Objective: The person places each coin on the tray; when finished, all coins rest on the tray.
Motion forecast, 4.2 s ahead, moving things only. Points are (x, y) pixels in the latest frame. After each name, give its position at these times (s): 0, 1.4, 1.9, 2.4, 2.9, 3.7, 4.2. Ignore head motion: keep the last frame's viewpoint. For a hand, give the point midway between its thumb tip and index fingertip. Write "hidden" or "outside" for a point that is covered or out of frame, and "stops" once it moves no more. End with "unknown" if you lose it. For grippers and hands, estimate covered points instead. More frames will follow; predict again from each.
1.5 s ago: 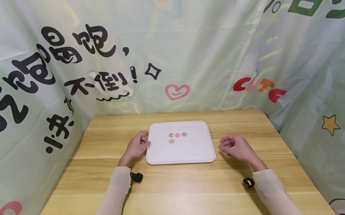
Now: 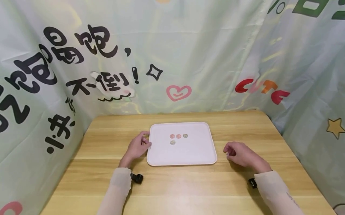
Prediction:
silver coin: (227, 155) (220, 149) (208, 140) (193, 136) (184, 136) (179, 141) (179, 142)
right hand: (230, 157) (224, 148) (212, 140) (198, 135) (187, 135) (183, 139) (186, 137)

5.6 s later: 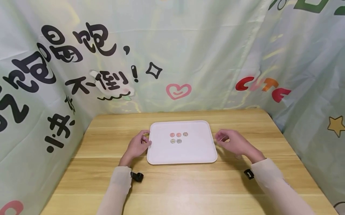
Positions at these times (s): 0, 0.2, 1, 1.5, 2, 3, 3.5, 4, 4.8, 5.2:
right hand: (219, 142) (223, 144) (237, 156) (240, 157) (238, 158) (238, 158) (237, 158) stops

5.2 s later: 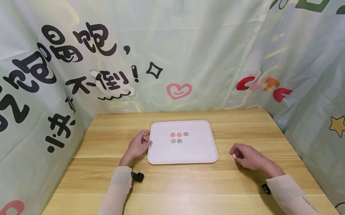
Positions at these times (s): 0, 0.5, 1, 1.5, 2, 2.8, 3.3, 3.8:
pinkish copper coin: (234, 156) (236, 156) (234, 156) (226, 148) (207, 137) (190, 137) (188, 139) hidden
right hand: (236, 158) (239, 158) (238, 158) (229, 147) (210, 137) (194, 137) (192, 137) unknown

